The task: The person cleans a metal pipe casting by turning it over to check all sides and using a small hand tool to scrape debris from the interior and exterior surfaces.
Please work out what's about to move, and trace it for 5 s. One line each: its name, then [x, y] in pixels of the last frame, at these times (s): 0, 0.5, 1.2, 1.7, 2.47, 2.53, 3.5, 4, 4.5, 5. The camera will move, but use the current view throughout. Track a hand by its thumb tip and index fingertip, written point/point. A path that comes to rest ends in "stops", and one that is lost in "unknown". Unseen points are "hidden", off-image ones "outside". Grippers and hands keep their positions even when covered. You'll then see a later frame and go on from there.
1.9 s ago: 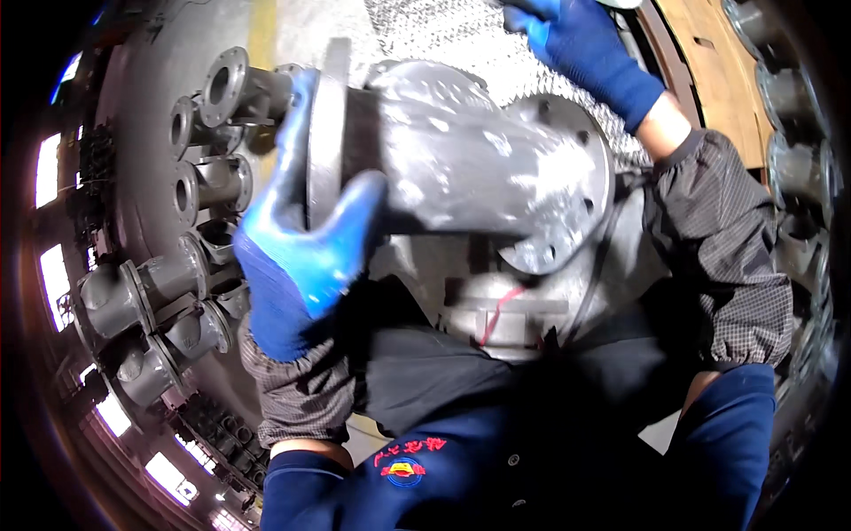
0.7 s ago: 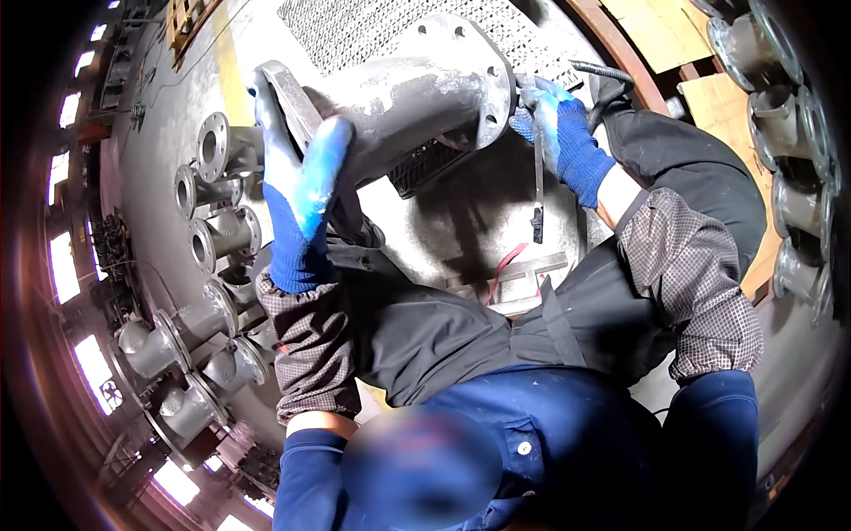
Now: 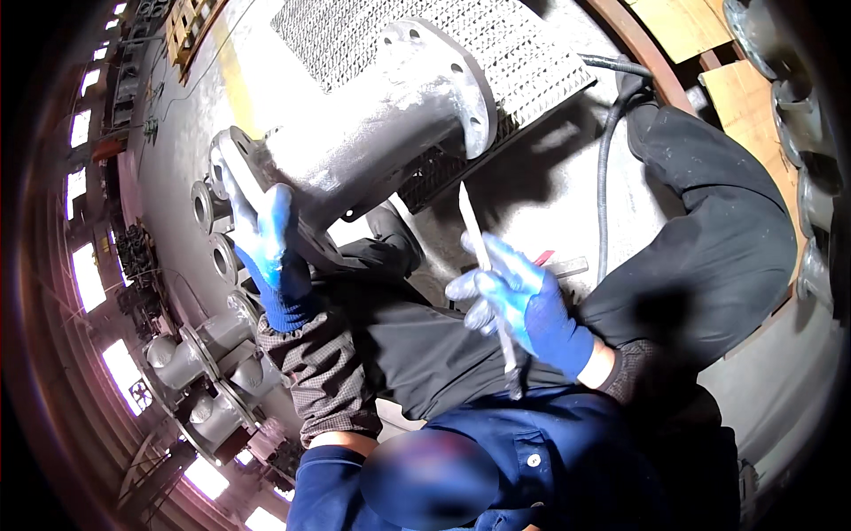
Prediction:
gray flanged metal pipe casting: [362, 139] [358, 139] [354, 145] [357, 145] [358, 139] [356, 138] [372, 124] [379, 129] [380, 179] [374, 152]
flat metal scraper with black taped end: [489, 285] [484, 180] [484, 178] [490, 170] [486, 176] [485, 181] [525, 162] [531, 168] [537, 155] [526, 105]
left hand: [280, 198]/[278, 171] [278, 207]/[273, 182] [277, 202]/[273, 182] [276, 199]/[262, 172] [280, 185]/[263, 159] [285, 190]/[268, 162] [256, 174]/[231, 139] [351, 206]/[261, 164] [273, 210]/[253, 175] [271, 172]/[238, 141]
right hand: [486, 288]/[473, 242] [474, 156]/[461, 118] [464, 150]/[451, 107] [468, 136]/[445, 111] [471, 144]/[452, 109] [472, 145]/[452, 109] [519, 106]/[512, 86] [522, 105]/[518, 90] [517, 81]/[506, 66] [496, 61]/[477, 42]

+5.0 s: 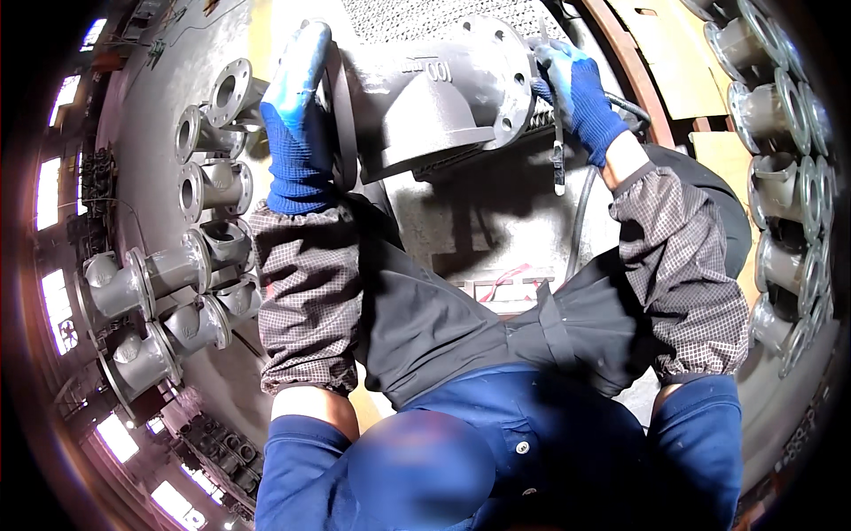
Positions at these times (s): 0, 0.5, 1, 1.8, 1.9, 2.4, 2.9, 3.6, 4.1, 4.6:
gray flanged metal pipe casting: [425, 100] [426, 86] [484, 80] [534, 80] [530, 77] [443, 103] [423, 108] [481, 93] [507, 95] [505, 76]
flat metal scraper with black taped end: [555, 113] [602, 74] [619, 41] [628, 0] [626, 4] outside [535, 8] [600, 46] [623, 79] [631, 74]
left hand: [335, 73]/[326, 27] [336, 57]/[325, 13] [432, 61]/[406, 40] [599, 89]/[602, 40] [455, 3]/outside [323, 83]/[357, 68] [346, 96]/[341, 46] [353, 42]/[398, 41] [410, 61]/[424, 62] [407, 59]/[422, 42]
right hand: [543, 70]/[533, 50] [580, 32]/[559, 26] [597, 6]/[569, 2] [613, 6]/[598, 22] [608, 7]/[597, 20] [528, 25]/outside [511, 25]/[508, 31] [581, 37]/[570, 33] [609, 70]/[591, 68] [612, 71]/[604, 51]

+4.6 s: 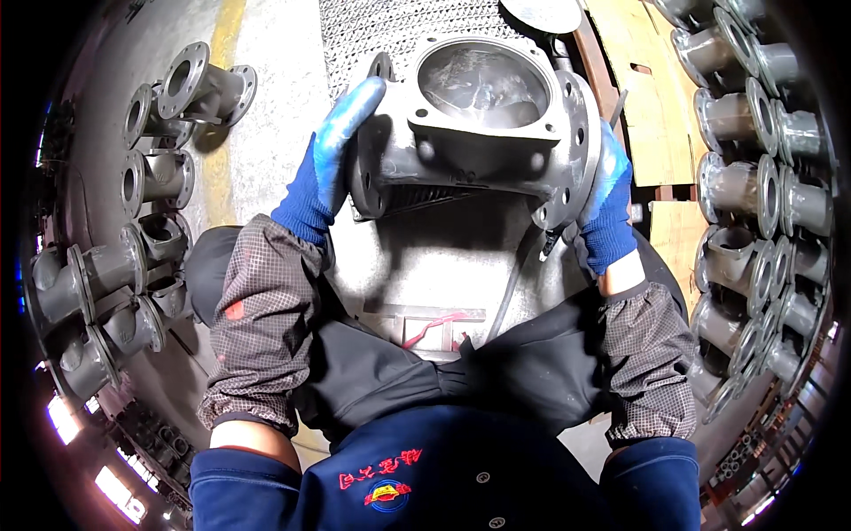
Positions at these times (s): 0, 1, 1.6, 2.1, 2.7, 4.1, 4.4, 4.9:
gray flanged metal pipe casting: [468, 133] [366, 160] [390, 148] [389, 151] [406, 140] [396, 136] [397, 141] [391, 134]
flat metal scraper with black taped end: [605, 146] [506, 158] hidden hidden hidden [342, 293] [596, 63] [526, 67]
pencil grinder with black flexible hose: hidden [566, 169] [578, 167] [585, 137] [697, 185] [254, 190] [527, 48] [512, 74]
left hand: [362, 105]/[383, 81] [282, 129]/[251, 72] [287, 103]/[263, 61] [332, 81]/[311, 17] [326, 83]/[349, 40] [314, 61]/[341, 99] [371, 71]/[378, 2] [308, 91]/[286, 35]
right hand: [585, 139]/[583, 114] [506, 134]/[483, 135] [570, 138]/[577, 153] [591, 124]/[579, 136] [741, 231]/[681, 161] [319, 118]/[276, 181] [547, 73]/[524, 68] [522, 79]/[499, 60]

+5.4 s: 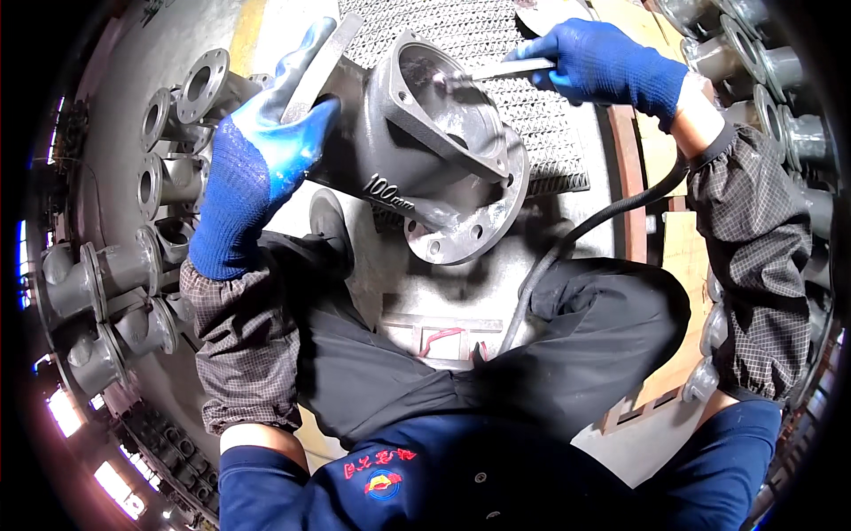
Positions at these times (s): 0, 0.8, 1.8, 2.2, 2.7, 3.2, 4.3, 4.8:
gray flanged metal pipe casting: [410, 143] [400, 139] [402, 142] [402, 143] [395, 146] [398, 147] [408, 127] [386, 163]
flat metal scraper with black taped end: [539, 65] [493, 79] [518, 72] [532, 65] [522, 51] [507, 69] [415, 311] [465, 126]
pencil grinder with black flexible hose: [519, 73] [487, 90] [499, 81] [511, 75] [494, 62] [490, 80] [321, 178] [465, 135]
left hand: [339, 105]/[317, 43] [296, 115]/[283, 79] [304, 128]/[290, 72] [315, 118]/[300, 57] [307, 132]/[289, 68] [312, 130]/[293, 70] [296, 127]/[310, 68] [304, 136]/[329, 93]
right hand: [538, 79]/[518, 66] [522, 94]/[516, 91] [544, 80]/[513, 69] [549, 76]/[520, 63] [536, 63]/[505, 52] [524, 73]/[511, 67] [334, 159]/[297, 246] [451, 164]/[463, 144]

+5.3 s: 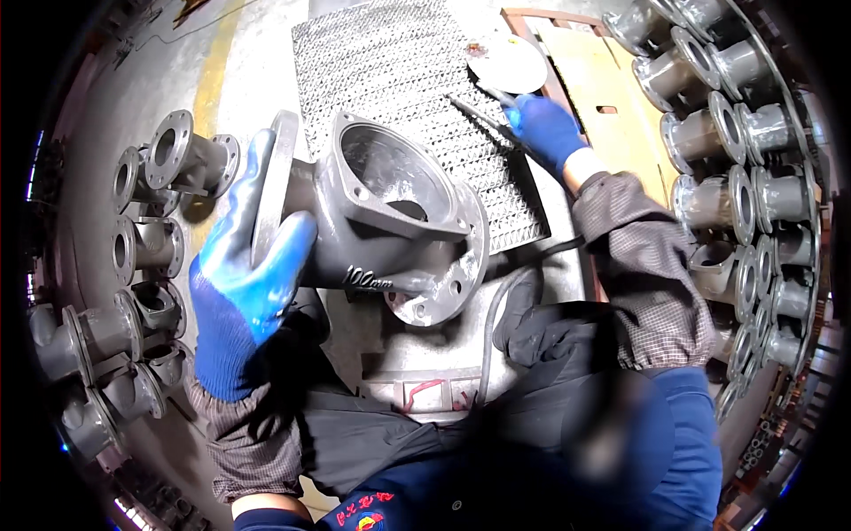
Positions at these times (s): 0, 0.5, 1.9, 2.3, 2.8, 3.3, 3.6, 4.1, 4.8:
gray flanged metal pipe casting: [372, 219] [385, 195] [382, 168] [384, 171] [369, 201] [359, 240] [372, 239] stops
flat metal scraper with black taped end: [512, 102] [570, 170] [559, 117] [559, 116] [559, 115] [516, 158] [527, 143] [519, 141] [515, 145]
left hand: [278, 223]/[282, 166] [283, 235]/[280, 141] [311, 211]/[282, 137] [310, 212]/[281, 139] [292, 231]/[268, 156] [280, 253]/[244, 188] [291, 243]/[261, 177] [301, 243]/[273, 173] [298, 243]/[268, 171]
right hand: [504, 110]/[519, 112] [548, 144]/[531, 144] [562, 115]/[559, 103] [559, 113]/[557, 103] [555, 103]/[549, 91] [469, 175]/[442, 179] [463, 189]/[453, 188] [461, 197]/[456, 190] [446, 197]/[445, 192]

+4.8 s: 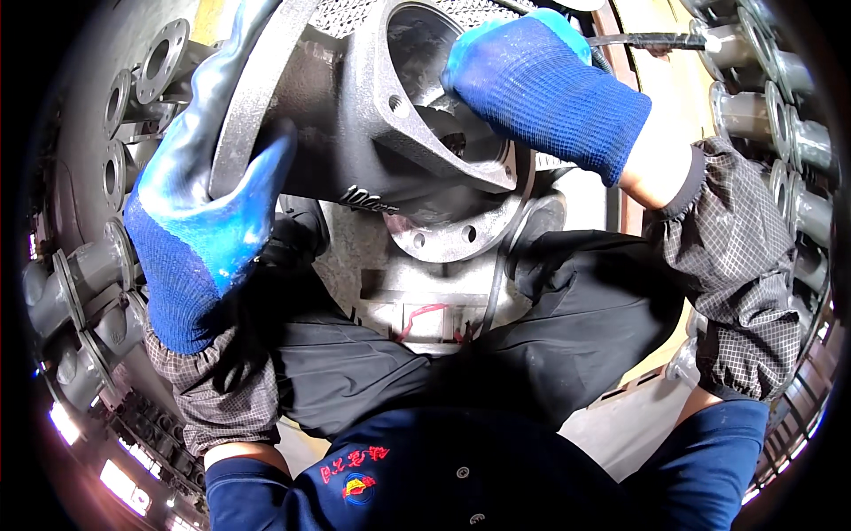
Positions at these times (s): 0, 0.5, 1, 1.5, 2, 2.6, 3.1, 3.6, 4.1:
gray flanged metal pipe casting: [379, 130] [387, 130] [382, 130] [373, 130] [377, 129] [371, 127] [354, 128] [347, 128] [355, 132]
flat metal scraper with black taped end: [572, 46] [593, 65] [580, 45] [575, 38] [568, 36] [570, 29] [557, 44] [546, 48] [528, 29]
left hand: [273, 137]/[236, 44] [287, 137]/[253, 48] [273, 134]/[246, 46] [263, 135]/[242, 60] [272, 129]/[273, 78] [251, 133]/[236, 66] [223, 139]/[191, 63] [219, 132]/[187, 75] [238, 139]/[199, 78]
right hand: [476, 93]/[476, 88] [528, 85]/[501, 82] [498, 93]/[499, 86] [492, 86]/[494, 77] [493, 85]/[490, 74] [481, 74]/[483, 71] [490, 55]/[474, 37] [469, 54]/[430, 54] [434, 60]/[410, 61]

